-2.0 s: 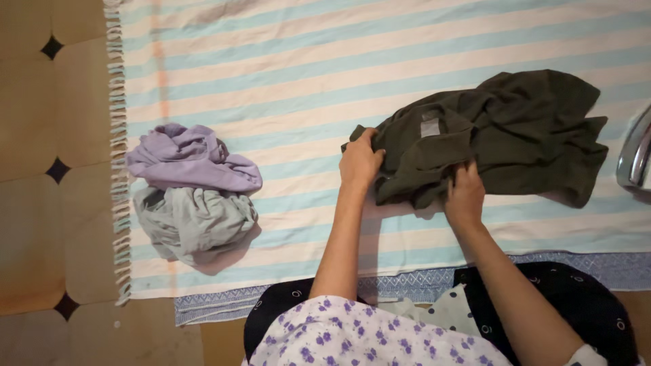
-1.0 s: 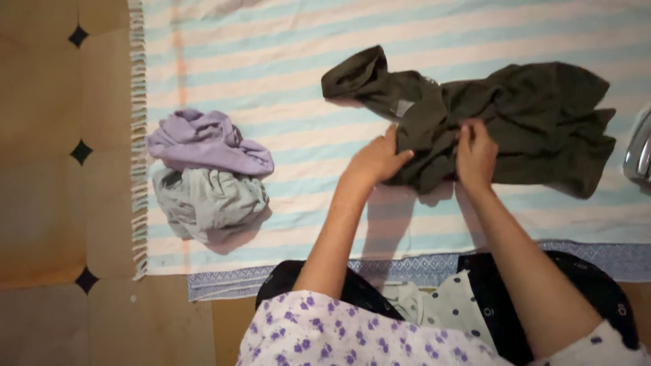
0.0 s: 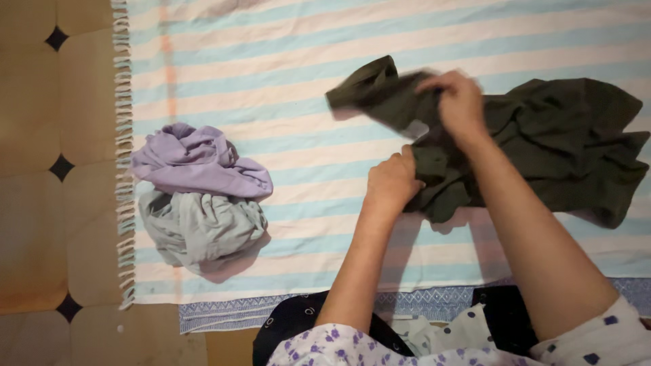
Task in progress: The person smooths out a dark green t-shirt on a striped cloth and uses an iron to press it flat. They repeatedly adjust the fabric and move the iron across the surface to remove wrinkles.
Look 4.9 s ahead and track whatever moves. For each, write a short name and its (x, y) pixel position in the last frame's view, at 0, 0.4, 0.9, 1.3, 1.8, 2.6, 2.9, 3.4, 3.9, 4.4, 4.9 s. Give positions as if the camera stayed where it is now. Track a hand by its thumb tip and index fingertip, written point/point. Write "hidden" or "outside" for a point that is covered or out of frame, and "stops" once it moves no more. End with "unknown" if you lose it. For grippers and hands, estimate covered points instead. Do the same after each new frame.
dark green t-shirt: (509, 145) (521, 141) (496, 144) (499, 150) (489, 148) (490, 150) (491, 151) (489, 153) (494, 150) (484, 148) (485, 149)
left hand: (421, 186)/(404, 155) (405, 166)/(394, 150) (396, 180)/(395, 156) (362, 138)/(350, 105) (394, 160)/(372, 142) (340, 140)/(336, 145) (373, 157)/(383, 137) (335, 161)/(309, 155) (402, 167)/(396, 129) (318, 177)/(301, 132) (339, 158)/(333, 97)
right hand: (446, 94)/(423, 85) (488, 74)/(529, 37) (504, 141)/(520, 112) (530, 169)/(540, 144) (528, 167)/(539, 147) (529, 169)/(540, 151) (530, 169)/(541, 152) (532, 169)/(543, 153) (529, 169)/(540, 152) stops

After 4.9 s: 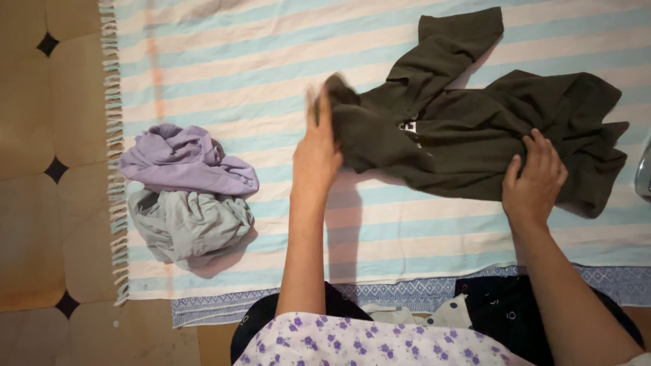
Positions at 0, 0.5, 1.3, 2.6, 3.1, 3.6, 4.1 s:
left hand: (328, 149)/(319, 88) (340, 170)/(334, 132) (343, 164)/(335, 131) (343, 166)/(319, 116) (375, 183)/(383, 153) (379, 168)/(382, 149) (379, 171)/(380, 138)
right hand: (516, 158)/(527, 138) (517, 157)/(527, 140) (569, 162)/(603, 142) (621, 164)/(627, 152) (576, 148)/(594, 135) (619, 170)/(622, 161) (614, 167)/(616, 157)

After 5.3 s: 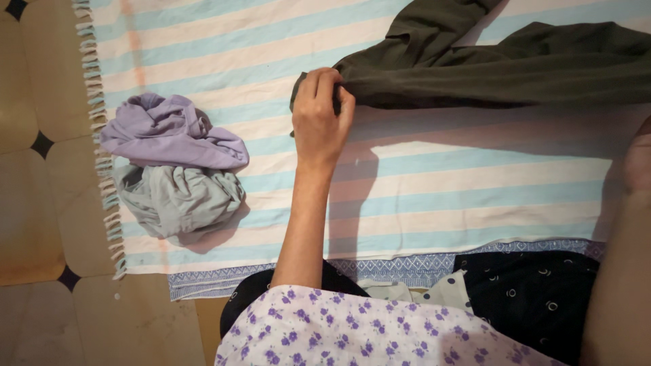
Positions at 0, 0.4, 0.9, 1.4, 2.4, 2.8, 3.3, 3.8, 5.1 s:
dark green t-shirt: (473, 73) (477, 85) (476, 96) (472, 92) (462, 87) (460, 88) (462, 88) (468, 93) (470, 94)
left hand: (339, 88)/(337, 77) (372, 104)/(351, 82) (384, 183)/(359, 177) (330, 119)/(310, 110) (341, 96)/(315, 56) (396, 130)/(377, 111) (374, 142)/(381, 101) (377, 173)/(388, 166) (286, 72)/(278, 61)
right hand: (637, 122)/(638, 109) (639, 120)/(639, 106) (637, 126)/(637, 112) (565, 105)/(580, 78) (474, 119)/(484, 83) (421, 156)/(419, 121) (451, 133)/(433, 103) (469, 162)/(454, 119) (472, 160)/(467, 149)

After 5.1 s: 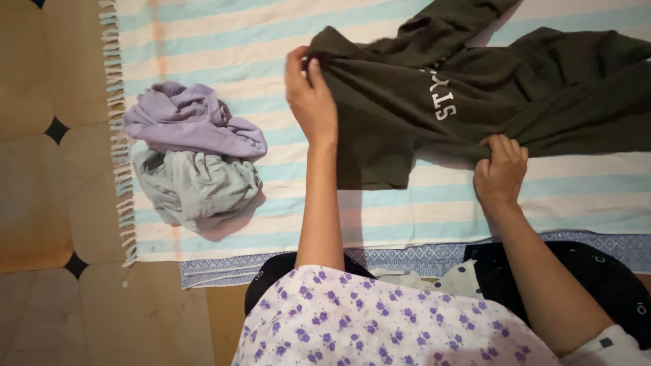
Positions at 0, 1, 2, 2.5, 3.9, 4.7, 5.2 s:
dark green t-shirt: (493, 94) (488, 93) (472, 84) (460, 91) (478, 66) (468, 66) (482, 60)
left hand: (316, 65)/(307, 54) (343, 96)/(329, 98) (396, 115)/(376, 97) (393, 110)/(373, 96) (388, 110)/(368, 94) (391, 120)/(382, 85) (403, 133)/(383, 105)
right hand: (488, 159)/(483, 148) (489, 159)/(486, 147) (467, 38)/(468, 27) (440, 13)/(441, 6) (547, 32)/(560, 12) (551, 69)/(578, 57) (634, 54)/(648, 20)

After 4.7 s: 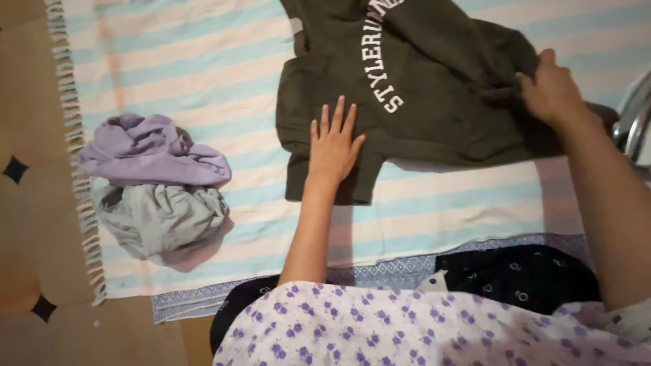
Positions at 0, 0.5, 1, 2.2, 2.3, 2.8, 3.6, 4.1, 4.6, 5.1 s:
dark green t-shirt: (437, 79) (447, 74) (446, 73) (436, 82) (437, 81) (439, 78) (461, 65) (457, 70) (456, 64) (453, 56)
left hand: (365, 136)/(353, 103) (377, 148)/(355, 122) (429, 157)/(412, 122) (426, 152)/(413, 118) (428, 152)/(415, 118) (427, 153)/(415, 117) (424, 150)/(411, 115) (425, 152)/(412, 118) (426, 151)/(412, 118) (384, 133)/(377, 101)
right hand: (520, 77)/(545, 64) (594, 61)/(601, 28) (528, 81)/(534, 71) (520, 63)/(520, 73) (519, 63)/(519, 76) (538, 71)/(537, 70) (435, 144)/(421, 113) (493, 114)/(518, 86) (453, 133)/(470, 98) (458, 149)/(469, 114)

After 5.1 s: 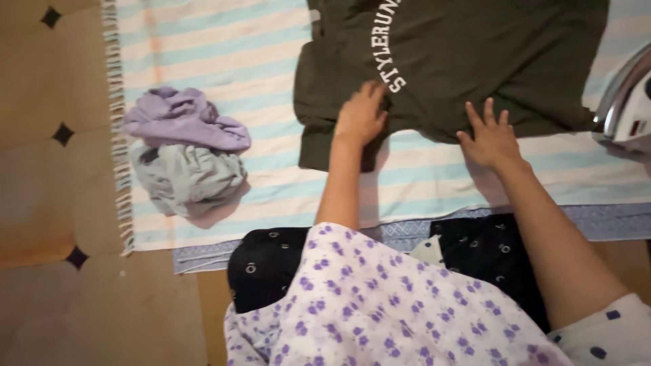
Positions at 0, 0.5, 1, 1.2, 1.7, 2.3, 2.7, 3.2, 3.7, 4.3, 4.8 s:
dark green t-shirt: (456, 46) (457, 49) (439, 53) (438, 54) (437, 58) stops
left hand: (388, 114)/(383, 84) (304, 115)/(290, 91) (323, 114)/(314, 88) (320, 114)/(308, 83) (313, 111)/(291, 86) (305, 104)/(301, 106) (301, 102)/(295, 101) (299, 100)/(295, 103) (303, 99)/(298, 99) (301, 99)/(293, 95) (340, 114)/(341, 94)
right hand: (458, 134)/(470, 102) (366, 142)/(366, 117) (330, 164)/(322, 133) (335, 168)/(326, 139) (315, 195)/(306, 174) (361, 181)/(355, 164) (363, 186)/(356, 166) (318, 189)/(306, 169) (311, 180)/(307, 171) (340, 160)/(370, 135) (345, 133)/(350, 99)

